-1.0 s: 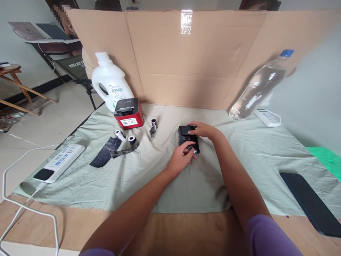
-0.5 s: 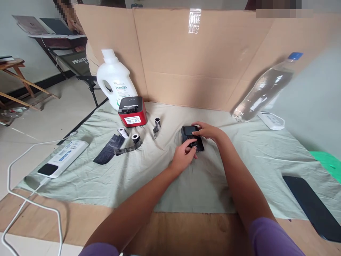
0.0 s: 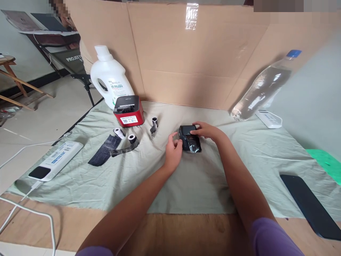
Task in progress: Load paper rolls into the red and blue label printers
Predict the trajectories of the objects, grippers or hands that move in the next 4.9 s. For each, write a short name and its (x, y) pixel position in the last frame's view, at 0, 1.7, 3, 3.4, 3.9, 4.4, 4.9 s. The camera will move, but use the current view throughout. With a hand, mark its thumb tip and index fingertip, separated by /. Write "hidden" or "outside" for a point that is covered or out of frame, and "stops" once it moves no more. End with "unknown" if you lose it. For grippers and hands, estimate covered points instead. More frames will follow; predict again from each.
dark blue label printer: (189, 139) (261, 135) (255, 134) stops
red label printer: (128, 112) (128, 112) (155, 93) (195, 126) (192, 128) stops
left hand: (181, 140)/(178, 134) (248, 136)/(238, 126) unknown
right hand: (191, 133)/(192, 126) (275, 125)/(267, 127) (154, 108)/(172, 80) (193, 138)/(208, 120) (190, 140)/(206, 121) (190, 140)/(203, 123) (190, 141)/(202, 124)

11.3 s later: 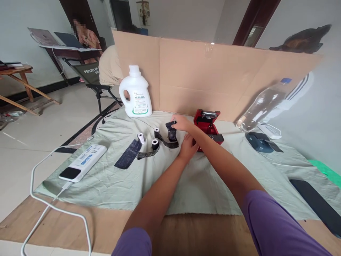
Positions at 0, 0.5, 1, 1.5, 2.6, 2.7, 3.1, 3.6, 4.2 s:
small black paper roll: (172, 130) (212, 132) (204, 133) hidden hidden hidden hidden hidden hidden
right hand: (174, 127)/(171, 124) (214, 129)/(212, 126) (207, 132)/(203, 130) (223, 111)/(219, 114) (221, 130)/(213, 124) (222, 129)/(213, 124) (219, 133)/(213, 125) stops

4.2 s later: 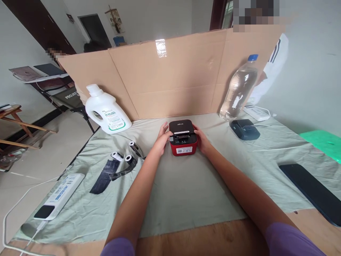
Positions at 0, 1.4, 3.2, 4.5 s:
dark blue label printer: (244, 129) (244, 129) (244, 129) (210, 136)
red label printer: (183, 137) (183, 138) (121, 133) (121, 133)
left hand: (173, 134)/(170, 124) (174, 136)/(174, 124) (109, 128)/(108, 125) (195, 178)/(196, 163)
right hand: (194, 131)/(189, 124) (193, 132)/(188, 124) (126, 141)/(128, 129) (204, 138)/(214, 124)

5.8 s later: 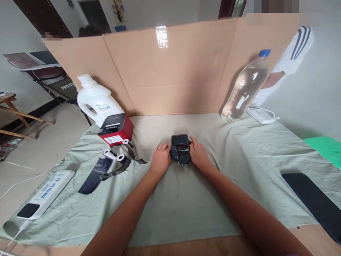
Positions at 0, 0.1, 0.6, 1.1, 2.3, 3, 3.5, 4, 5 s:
thick black paper roll with white end: (122, 160) (122, 160) (122, 160) (122, 160) (122, 160) (122, 160) (122, 159) (161, 136) (170, 139)
thin black paper roll with white end: hidden hidden hidden hidden (67, 175) (52, 202) (56, 203) stops
left hand: (168, 152)/(172, 144) (168, 153)/(172, 144) (172, 148)/(174, 143) (174, 148)/(175, 143) (175, 148)/(172, 144) (175, 147)/(173, 144) (175, 147)/(172, 143) (158, 138)/(166, 139) (170, 140)/(171, 134)
right hand: (192, 143)/(189, 137) (192, 143)/(188, 138) (192, 142)/(186, 136) (185, 134)/(183, 134) (58, 178)/(60, 169) (42, 216)/(50, 204) (121, 163)/(126, 159) (158, 143)/(158, 140) (179, 132)/(177, 137)

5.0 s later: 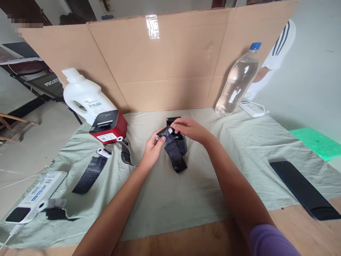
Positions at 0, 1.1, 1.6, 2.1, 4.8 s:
dark blue label printer: (178, 142) (178, 142) (178, 142) (177, 142) (236, 125)
thick black paper roll with white end: (165, 134) (171, 134) (176, 139) (177, 147) hidden
left hand: (165, 136)/(166, 129) (168, 138)/(163, 126) (182, 152)/(172, 137) (178, 152)/(171, 142) (245, 139)/(228, 127)
right hand: (173, 127)/(172, 132) (177, 133)/(172, 132) (180, 132)/(173, 131) (179, 129)/(178, 123) (239, 113)/(241, 113)

